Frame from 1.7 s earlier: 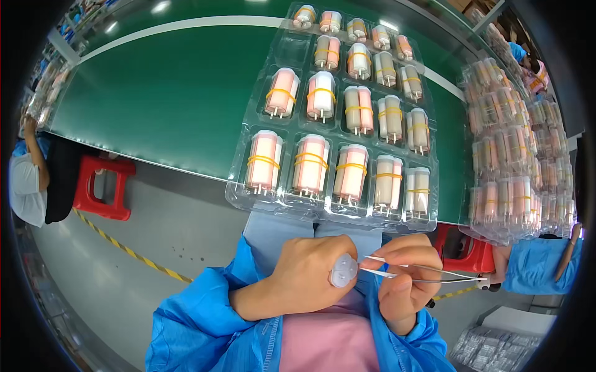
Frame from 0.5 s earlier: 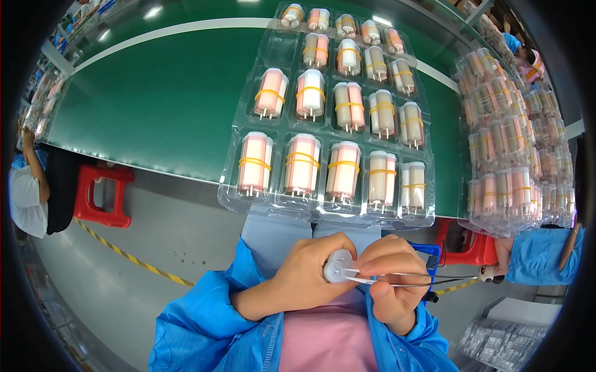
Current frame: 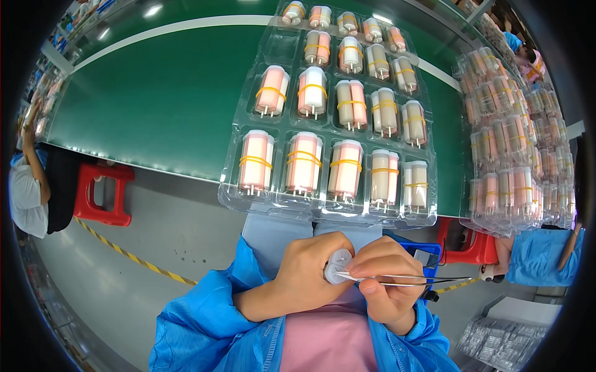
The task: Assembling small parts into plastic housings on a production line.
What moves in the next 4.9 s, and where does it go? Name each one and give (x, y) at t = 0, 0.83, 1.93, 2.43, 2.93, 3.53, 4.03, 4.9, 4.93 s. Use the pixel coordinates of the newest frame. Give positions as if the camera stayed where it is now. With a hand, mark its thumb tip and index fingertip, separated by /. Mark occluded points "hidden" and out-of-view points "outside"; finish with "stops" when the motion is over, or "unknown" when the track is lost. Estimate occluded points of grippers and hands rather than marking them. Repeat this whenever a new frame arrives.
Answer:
banded pink and white tube bundle: (337, 266) (337, 265) (339, 265) (340, 270) (340, 270) (339, 272) (339, 267) (351, 261) (353, 261)
metal tweezers with white tips: (405, 279) (402, 281) (412, 268) (409, 267) (408, 265) (410, 276) (438, 255) (425, 260) (428, 256)
left hand: (357, 271)/(349, 257) (355, 269)/(347, 256) (356, 267)/(346, 256) (358, 272)/(349, 260) (359, 272)/(350, 261) (355, 271)/(348, 259) (356, 264)/(345, 258) (366, 279)/(360, 250) (370, 281)/(364, 249)
right hand: (349, 285)/(356, 268) (345, 279)/(352, 270) (364, 273)/(366, 259) (360, 270)/(363, 258) (360, 266)/(364, 258) (353, 271)/(358, 264) (394, 266)/(392, 251) (396, 267)/(388, 247) (402, 259)/(394, 241)

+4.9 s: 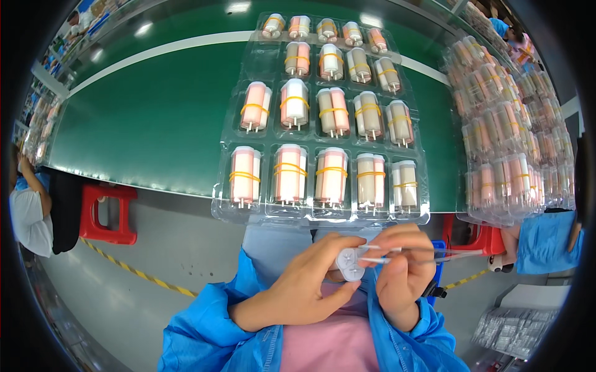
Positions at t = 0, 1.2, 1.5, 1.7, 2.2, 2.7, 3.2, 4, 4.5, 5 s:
banded pink and white tube bundle: (346, 265) (338, 275) (328, 275) (330, 275) (331, 272) (331, 271) (329, 271) (332, 268) (335, 277) (336, 277)
metal tweezers with white tips: (419, 255) (409, 252) (403, 281) (398, 283) (396, 282) (396, 277) (395, 282) (403, 273) (401, 268) (402, 265)
left hand: (365, 284)/(356, 252) (363, 277)/(343, 253) (353, 282)/(344, 264) (356, 282)/(345, 266) (353, 277)/(342, 262) (352, 274)/(342, 260) (349, 276)/(340, 259) (351, 269)/(338, 257) (352, 278)/(344, 263) (353, 278)/(346, 264)
right hand: (392, 260)/(383, 242) (383, 266)/(369, 246) (352, 292)/(353, 276) (344, 294)/(345, 278) (339, 290)/(343, 275) (341, 283)/(346, 274) (337, 285)/(342, 275) (351, 282)/(356, 268) (351, 273)/(352, 262) (351, 271)/(353, 261)

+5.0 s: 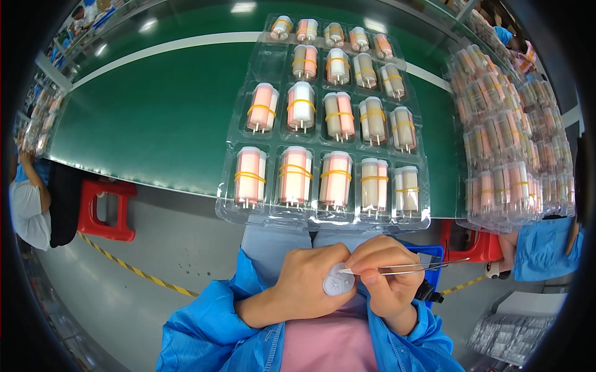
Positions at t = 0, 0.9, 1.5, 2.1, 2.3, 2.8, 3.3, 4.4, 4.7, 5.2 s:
metal tweezers with white tips: (404, 268) (406, 269) (409, 285) (417, 280) (403, 280) (406, 257) (407, 259) (407, 257) (408, 259) (419, 251)
left hand: (355, 280)/(348, 266) (357, 283)/(348, 269) (353, 275)/(345, 263) (354, 282)/(346, 266) (356, 288)/(353, 269) (361, 299)/(357, 279) (360, 299)/(357, 278) (356, 299)/(356, 280) (354, 298)/(356, 280) (361, 300)/(354, 286)
right hand: (354, 273)/(356, 264) (353, 276)/(358, 267) (356, 281)/(362, 267) (373, 284)/(373, 261) (358, 284)/(358, 262) (368, 269)/(363, 265) (362, 270)/(359, 264) (358, 271)/(357, 267) (357, 274)/(356, 268) (414, 259)/(392, 258)

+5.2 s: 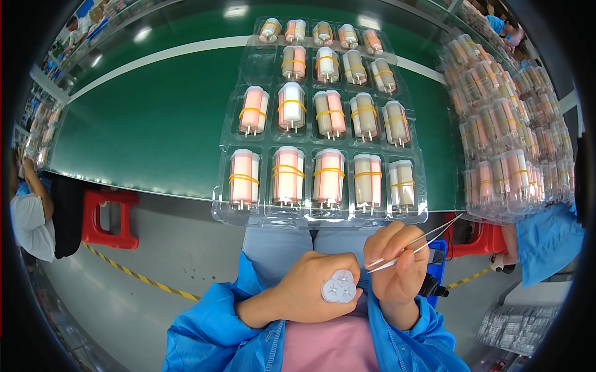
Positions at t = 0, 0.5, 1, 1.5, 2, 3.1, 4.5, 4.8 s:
banded pink and white tube bundle: (339, 286) (337, 281) (351, 277) (353, 276) (350, 279) (254, 57) (296, 236) (331, 282)
metal tweezers with white tips: (415, 246) (412, 246) (418, 238) (420, 237) (419, 245) (456, 173) (455, 172) (473, 216)
left hand: (361, 298)/(352, 284) (363, 299)/(351, 284) (371, 296)/(373, 260) (371, 299)/(370, 260) (374, 298)/(359, 258) (271, 59)/(247, 47) (329, 245)/(320, 233) (357, 284)/(344, 272)
right hand: (411, 254)/(389, 254) (406, 256)/(382, 249) (418, 247)/(392, 239) (421, 243)/(394, 238) (421, 252)/(393, 244) (449, 164)/(439, 163) (443, 164)/(434, 159) (464, 211)/(454, 196)

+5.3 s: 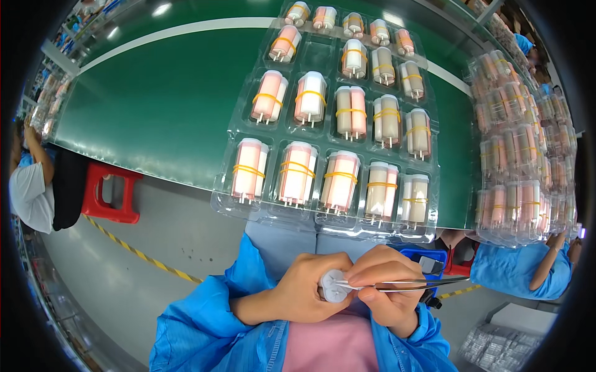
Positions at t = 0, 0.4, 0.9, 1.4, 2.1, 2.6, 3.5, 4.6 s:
metal tweezers with white tips: (402, 285) (401, 277) (402, 275) (404, 272) (403, 284) (412, 284) (408, 285) (404, 293)
left hand: (355, 295)/(351, 281) (354, 297)/(351, 281) (354, 298)/(354, 283) (355, 299)/(358, 282) (350, 297)/(348, 280) (352, 287)/(347, 273) (353, 301)/(354, 283) (353, 281)/(350, 267)
right hand: (352, 292)/(354, 279) (349, 288)/(352, 277) (350, 286)/(353, 276) (353, 280)/(356, 273) (346, 287)/(351, 280) (363, 287)/(369, 274) (351, 288)/(358, 280) (351, 284)/(358, 276)

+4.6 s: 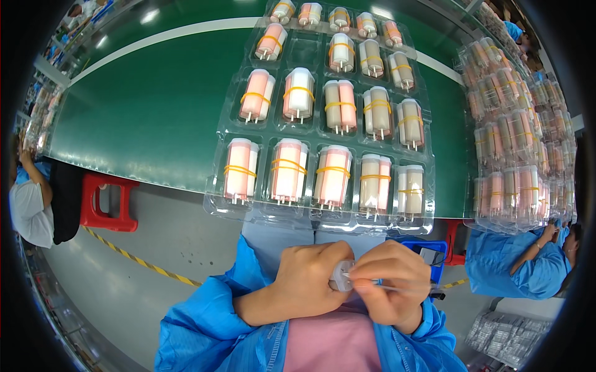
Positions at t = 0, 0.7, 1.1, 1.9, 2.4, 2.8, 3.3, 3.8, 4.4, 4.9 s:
metal tweezers with white tips: (404, 286) (411, 267) (409, 287) (407, 279) (406, 277) (409, 276) (407, 284) (426, 276) (409, 284) (409, 287)
left hand: (352, 277)/(348, 263) (365, 282)/(358, 257) (360, 285)/(355, 265) (360, 283)/(353, 266) (359, 283)/(353, 267) (358, 284)/(353, 267) (358, 281)/(350, 264) (355, 282)/(349, 265) (359, 290)/(354, 271) (361, 293)/(352, 270)
right hand: (349, 280)/(356, 272) (365, 274)/(365, 260) (354, 292)/(356, 281) (353, 290)/(356, 282) (354, 289)/(356, 280) (355, 286)/(358, 279) (345, 288)/(352, 281) (369, 286)/(372, 274) (351, 290)/(356, 283) (351, 292)/(355, 284)

